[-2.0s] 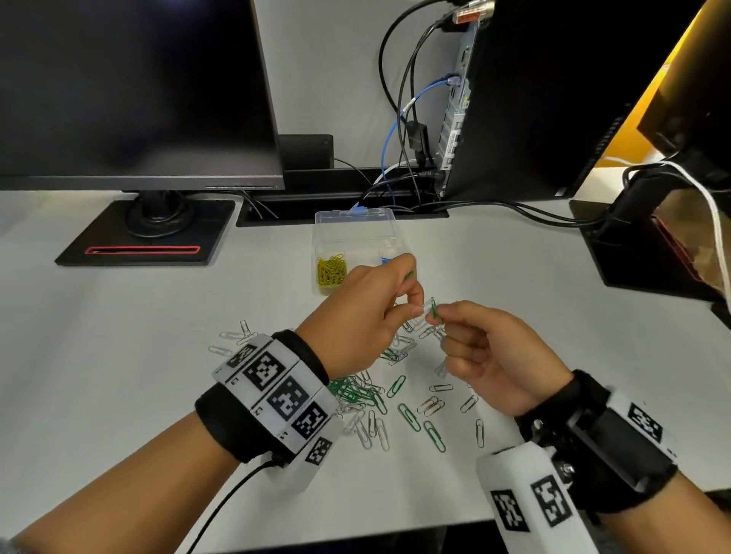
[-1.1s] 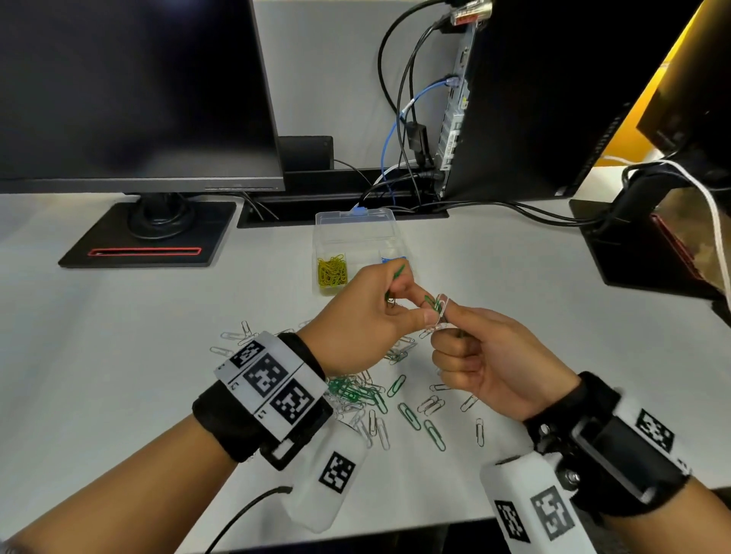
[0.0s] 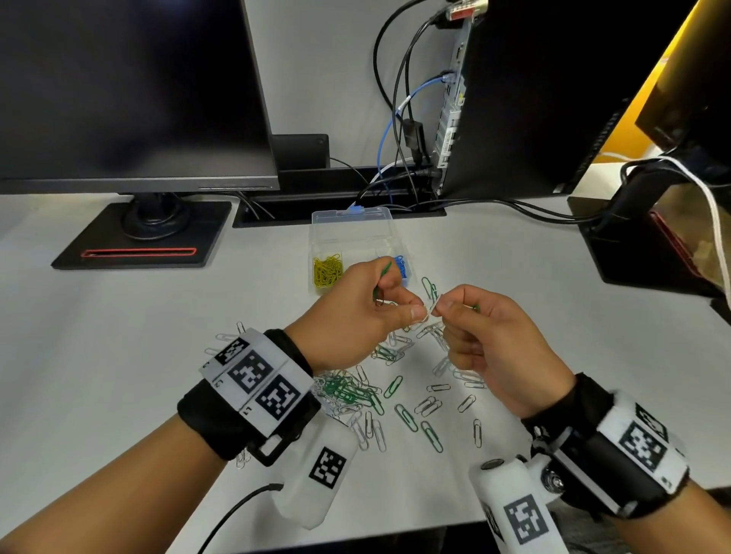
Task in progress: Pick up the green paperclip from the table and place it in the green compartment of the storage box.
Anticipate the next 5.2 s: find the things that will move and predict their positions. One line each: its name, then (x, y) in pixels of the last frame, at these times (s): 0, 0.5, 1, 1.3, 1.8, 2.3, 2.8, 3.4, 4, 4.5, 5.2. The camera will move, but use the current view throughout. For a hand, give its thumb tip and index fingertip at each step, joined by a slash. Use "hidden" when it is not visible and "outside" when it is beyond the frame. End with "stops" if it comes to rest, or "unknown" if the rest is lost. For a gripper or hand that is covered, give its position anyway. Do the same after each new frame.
bunch of green paperclips: (383, 278) (369, 289) (384, 268) (386, 270) (375, 267) (400, 255) (397, 255) (348, 267) (312, 275) hidden hidden
green paperclip: (429, 289) (423, 296) (431, 293) (421, 303) (429, 297) (429, 299) (433, 303) (463, 292) hidden hidden hidden
white paperclip: (433, 306) (434, 300) (435, 293) (438, 305) (450, 299) (440, 301) (425, 278) hidden hidden hidden hidden
left hand: (418, 309)/(384, 293) (412, 307)/(376, 289) (411, 289)/(385, 281) (417, 298)/(385, 284) (419, 290)/(378, 274) (461, 321)/(402, 287) (430, 283)/(397, 285) (377, 295)/(343, 295) (324, 265)/(335, 262) (359, 290)/(353, 296) (362, 302)/(357, 295)
right hand: (439, 305)/(444, 322) (440, 306)/(444, 322) (451, 287)/(451, 300) (438, 294)/(436, 307) (447, 290)/(447, 303) (446, 297)/(450, 311) (445, 297)/(454, 313) (477, 295)/(499, 305) (450, 285)/(463, 292) (433, 273)/(415, 283) (395, 299)/(397, 302)

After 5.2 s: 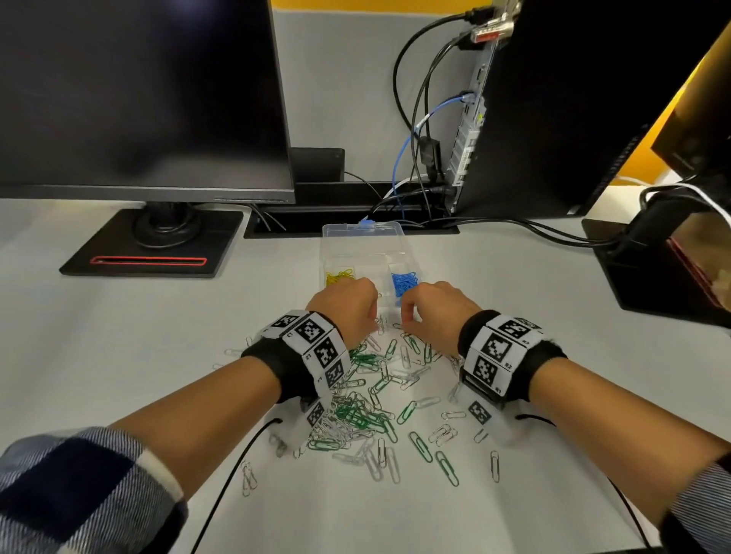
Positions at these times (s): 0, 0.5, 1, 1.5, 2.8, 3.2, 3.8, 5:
left hand: (375, 320)/(369, 313) (375, 325)/(355, 320) (372, 327)/(361, 318) (360, 300)/(349, 299) (419, 338)/(415, 334) (390, 289)/(389, 305) (359, 276)/(358, 301) (363, 304)/(335, 338)
right hand: (408, 318)/(410, 322) (455, 295)/(474, 296) (469, 296)/(475, 300) (458, 293)/(471, 299) (428, 340)/(441, 337) (421, 348)/(434, 341) (464, 315)/(481, 324) (389, 344)/(386, 343)

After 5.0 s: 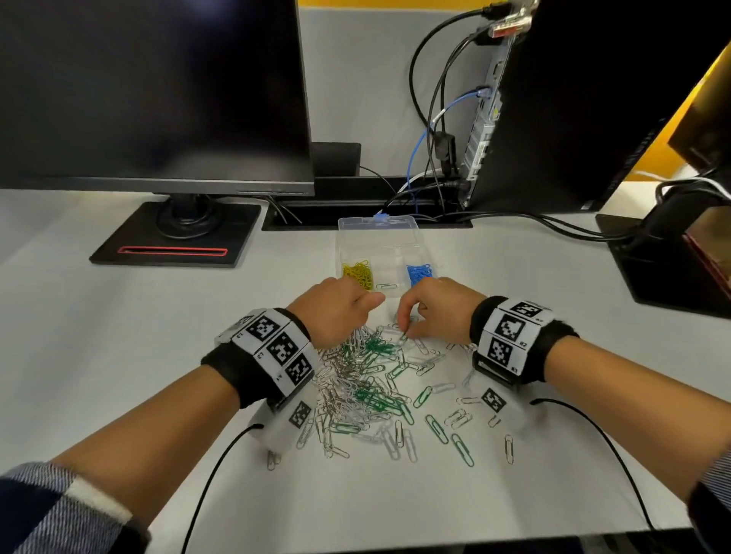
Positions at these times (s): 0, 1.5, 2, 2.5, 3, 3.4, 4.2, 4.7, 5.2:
bunch of green paperclips: hidden hidden (356, 283) (334, 301) hidden hidden hidden (335, 300) hidden
bunch of green paperclips: hidden (483, 316) (497, 313) hidden hidden hidden (394, 318) (465, 315) (472, 344)
left hand: (380, 293)/(354, 325) (383, 318)/(373, 321) (363, 279)/(362, 284) (349, 267)/(340, 286) (357, 287)/(357, 314) (382, 348)/(362, 329) (361, 302)/(356, 316) (346, 292)/(346, 292) (396, 329)/(381, 337)
right hand: (404, 333)/(401, 331) (491, 324)/(503, 340) (493, 317)/(495, 325) (442, 309)/(423, 310) (440, 301)/(432, 300) (390, 342)/(392, 337) (400, 319)/(407, 326) (464, 290)/(460, 312) (469, 333)/(460, 326)

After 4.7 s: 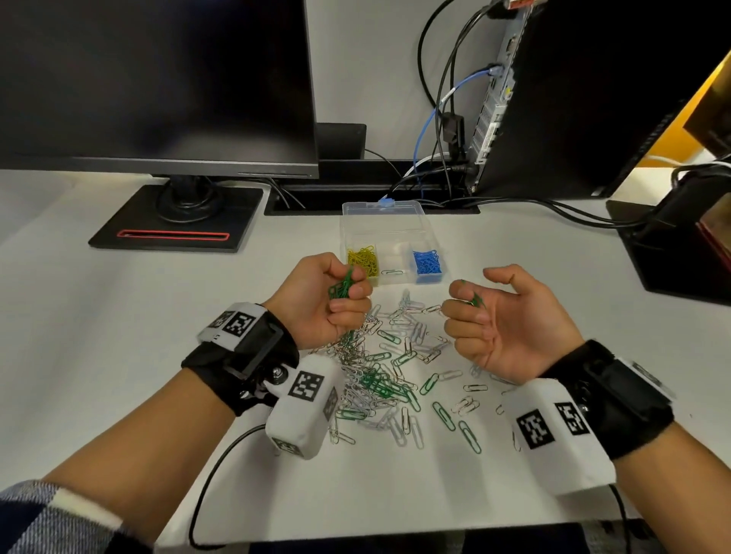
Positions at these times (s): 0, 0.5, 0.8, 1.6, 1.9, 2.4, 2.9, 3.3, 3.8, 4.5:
bunch of green paperclips: (342, 286) hidden hidden (340, 288) (316, 285) hidden hidden hidden (327, 308) hidden
bunch of green paperclips: (475, 302) (482, 331) (486, 349) (482, 339) (509, 336) (499, 346) (488, 358) (485, 354) (464, 348) (439, 342)
left hand: (352, 277)/(352, 277) (403, 316)/(388, 323) (397, 334)/(394, 330) (353, 281)/(345, 285) (338, 257)/(325, 273) (348, 310)/(335, 319) (358, 335)/(332, 324) (345, 324)/(341, 326) (346, 292)/(338, 301) (388, 336)/(374, 336)
right hand: (474, 276)/(470, 298) (478, 320)/(469, 312) (446, 371)/(442, 370) (471, 330)/(488, 336) (482, 313)/(490, 331) (479, 335)/(464, 325) (461, 343)/(453, 359) (459, 340)/(451, 354) (459, 348)/(450, 359) (422, 357)/(441, 368)

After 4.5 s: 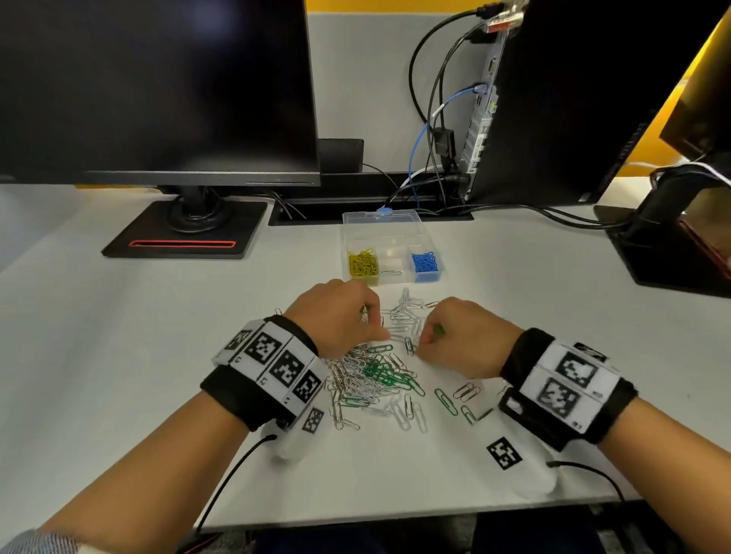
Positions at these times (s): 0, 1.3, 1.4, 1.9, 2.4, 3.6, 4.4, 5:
bunch of green paperclips: (439, 330) (546, 326) (548, 323) (511, 371) (491, 390) (512, 342) hidden hidden
green paperclip: (445, 401) (445, 401) (445, 401) (445, 401) (461, 410) hidden hidden hidden
green paperclip: (469, 416) (469, 416) (469, 416) (469, 416) hidden (500, 317) hidden hidden
left hand: (389, 326)/(376, 327) (349, 266)/(355, 272) (349, 269)/(354, 274) (424, 379)/(418, 365) (454, 404)/(452, 386) (352, 262)/(338, 293) (390, 321)/(379, 335) (385, 358)/(383, 353)
right hand: (422, 345)/(441, 355) (531, 304)/(525, 298) (529, 311)/(530, 300) (465, 400)/(483, 405) (478, 417)/(485, 415) (493, 326)/(508, 337) (462, 337)/(451, 341) (404, 385)/(423, 381)

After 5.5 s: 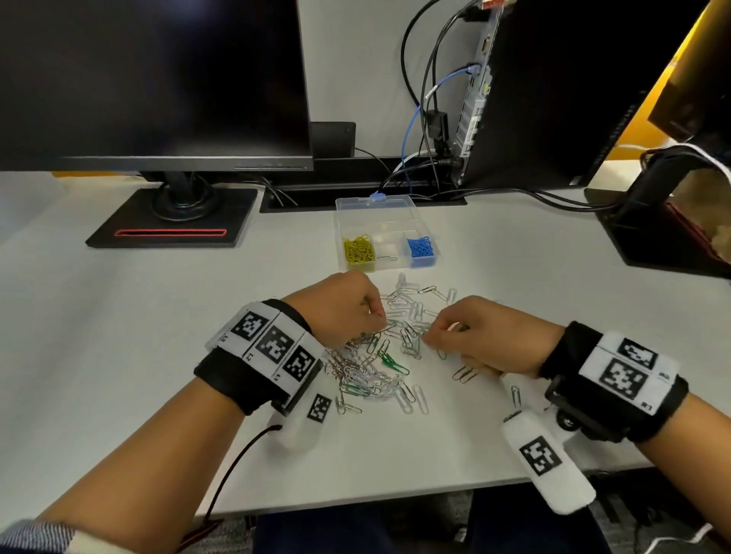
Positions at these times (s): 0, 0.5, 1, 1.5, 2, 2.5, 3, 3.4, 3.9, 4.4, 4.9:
bunch of green paperclips: hidden hidden hidden (330, 267) (375, 276) (430, 286) (414, 286) (354, 280) (331, 272) stops
bunch of green paperclips: hidden (440, 315) (444, 316) (479, 316) (457, 337) (470, 325) (481, 305) (489, 321) (445, 237) (425, 231) (406, 225)
left hand: (389, 317)/(384, 323) (380, 300)/(378, 312) (360, 302)/(361, 318) (344, 253)/(338, 261) (434, 276)/(431, 312) (470, 276)/(456, 302) (418, 259)/(434, 278) (366, 265)/(361, 264) (325, 247)/(344, 251) (326, 238)/(340, 252) (333, 238)/(346, 253)
right hand: (422, 336)/(443, 354) (443, 316)/(456, 318) (450, 318)/(459, 320) (463, 311)/(476, 318) (435, 318)/(460, 326) (441, 290)/(460, 316) (457, 275)/(469, 301) (459, 288)/(456, 283) (427, 219)/(433, 220) (384, 175)/(389, 198) (378, 197)/(384, 209)

